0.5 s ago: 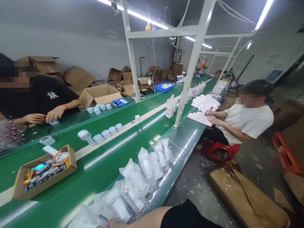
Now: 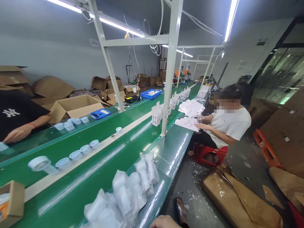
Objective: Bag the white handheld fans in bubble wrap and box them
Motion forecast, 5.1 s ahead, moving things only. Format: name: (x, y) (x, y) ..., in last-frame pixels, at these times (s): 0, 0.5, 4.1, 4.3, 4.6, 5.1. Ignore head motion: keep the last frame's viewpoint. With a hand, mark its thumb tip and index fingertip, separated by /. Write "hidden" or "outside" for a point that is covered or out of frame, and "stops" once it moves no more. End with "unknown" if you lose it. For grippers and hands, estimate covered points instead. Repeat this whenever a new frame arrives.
stack of flat white cartons: (189, 117) (189, 117) (181, 134) (183, 130) (183, 124) (181, 122)

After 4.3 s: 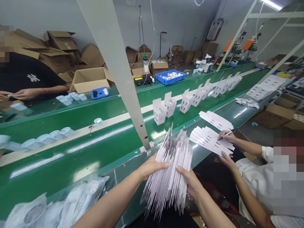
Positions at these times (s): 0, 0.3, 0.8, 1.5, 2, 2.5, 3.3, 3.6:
stack of flat white cartons: (169, 172) (177, 158) (176, 149) (166, 174) (118, 198) (109, 113) (118, 101) (116, 103)
left hand: (170, 163)/(170, 150) (161, 182)/(161, 143) (163, 172)/(161, 142) (164, 169)/(159, 156) outside/(103, 179) (99, 115)/(97, 103) (113, 104)/(116, 94) (112, 105)/(115, 96)
right hand: (177, 164)/(176, 155) (176, 182)/(181, 162) (176, 179)/(181, 161) (169, 166)/(171, 158) (112, 215)/(123, 181) (113, 113)/(113, 112) (121, 102)/(117, 102) (113, 107)/(116, 108)

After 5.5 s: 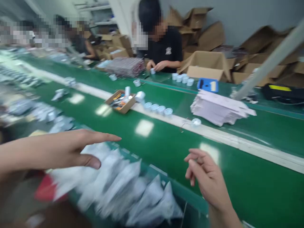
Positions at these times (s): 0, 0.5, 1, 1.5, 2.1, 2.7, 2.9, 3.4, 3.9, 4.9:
white handheld fan: hidden (66, 133) (66, 133) (64, 135) (64, 193) (34, 212) (1, 213) outside outside outside
bubble wrap bag: hidden hidden hidden hidden (69, 182) (26, 178) (28, 183) (29, 180) (48, 182) (45, 169)
left hand: (101, 162)/(115, 138) outside unknown
right hand: (194, 164)/(192, 154) outside/(157, 217) (29, 203)/(28, 194) (46, 176)/(55, 172) (34, 191)/(45, 188) outside/(2, 198) outside outside outside outside/(9, 210)

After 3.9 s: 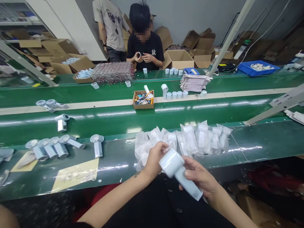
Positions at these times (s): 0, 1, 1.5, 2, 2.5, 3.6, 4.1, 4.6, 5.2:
white handheld fan: (180, 173) (183, 178) (183, 167) (180, 164) (184, 165) (198, 154) (171, 147) stops
bubble wrap bag: (164, 152) (164, 140) (172, 137) (171, 133) (168, 144) (191, 148) (170, 146) stops
white handheld fan: (97, 145) (97, 145) (97, 145) (97, 145) (97, 145) (97, 145) (97, 145) (96, 145) (186, 148)
left hand: (169, 154)/(168, 150) (175, 163)/(182, 163) (176, 162)/(175, 150) (163, 145)/(165, 145) (174, 154)/(177, 157) (212, 167)/(223, 176) (160, 168)/(154, 158) (102, 147)/(99, 151) (153, 167)/(153, 167)
right hand: (188, 173)/(178, 161) (181, 166)/(178, 155) (184, 161)/(181, 157) (180, 159)/(179, 153) (184, 150)/(187, 154) (203, 144)/(195, 150) unknown

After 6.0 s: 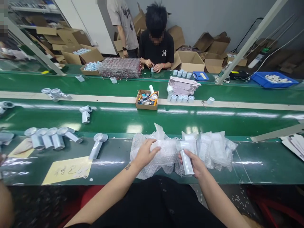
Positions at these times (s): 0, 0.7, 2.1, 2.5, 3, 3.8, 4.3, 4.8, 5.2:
white handheld fan: (185, 156) (197, 160) (207, 167) (205, 161) (202, 176) (212, 191) (175, 148) hidden hidden
bubble wrap bag: (164, 152) (177, 152) (169, 122) (185, 125) (183, 139) (218, 203) (175, 148) hidden hidden
bubble wrap bag: hidden hidden (178, 118) (178, 118) (178, 118) (178, 118) (179, 114) (180, 127) (149, 160)
left hand: (157, 148)/(156, 142) (189, 164)/(185, 149) (180, 131)/(179, 128) (188, 126)/(188, 129) (198, 157)/(199, 161) outside (173, 117)/(173, 110) (171, 134)/(168, 131) (104, 153)/(99, 154)
right hand: (183, 151)/(182, 154) (197, 149)/(193, 155) (215, 159)/(206, 161) (215, 153)/(205, 148) (203, 164)/(202, 159) (234, 180)/(215, 177) (176, 153)/(176, 139) (191, 128)/(183, 128) (160, 145)/(159, 138)

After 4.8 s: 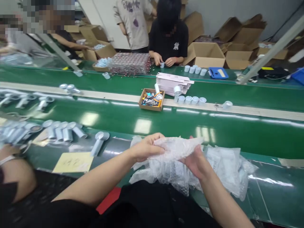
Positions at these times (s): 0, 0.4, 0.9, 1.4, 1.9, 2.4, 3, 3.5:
white handheld fan: (99, 142) (98, 144) (119, 156) (152, 172) (150, 177) (153, 211) (158, 206) (173, 204)
bubble wrap bag: (177, 148) (133, 183) (123, 176) (114, 189) (119, 196) (129, 189) (131, 189) (160, 173)
left hand: (166, 150)/(164, 144) (100, 154)/(97, 154) (104, 169)/(112, 172) (133, 180)/(132, 175) (138, 183)/(144, 177) (143, 182)/(140, 182) (142, 185)/(143, 187) (153, 197)/(162, 197)
right hand: (194, 145)/(185, 140) (152, 161)/(155, 149) (140, 160)/(140, 164) (139, 180)/(143, 168) (143, 186)/(146, 174) outside/(147, 185) (153, 210)/(156, 184) (169, 187)/(168, 192)

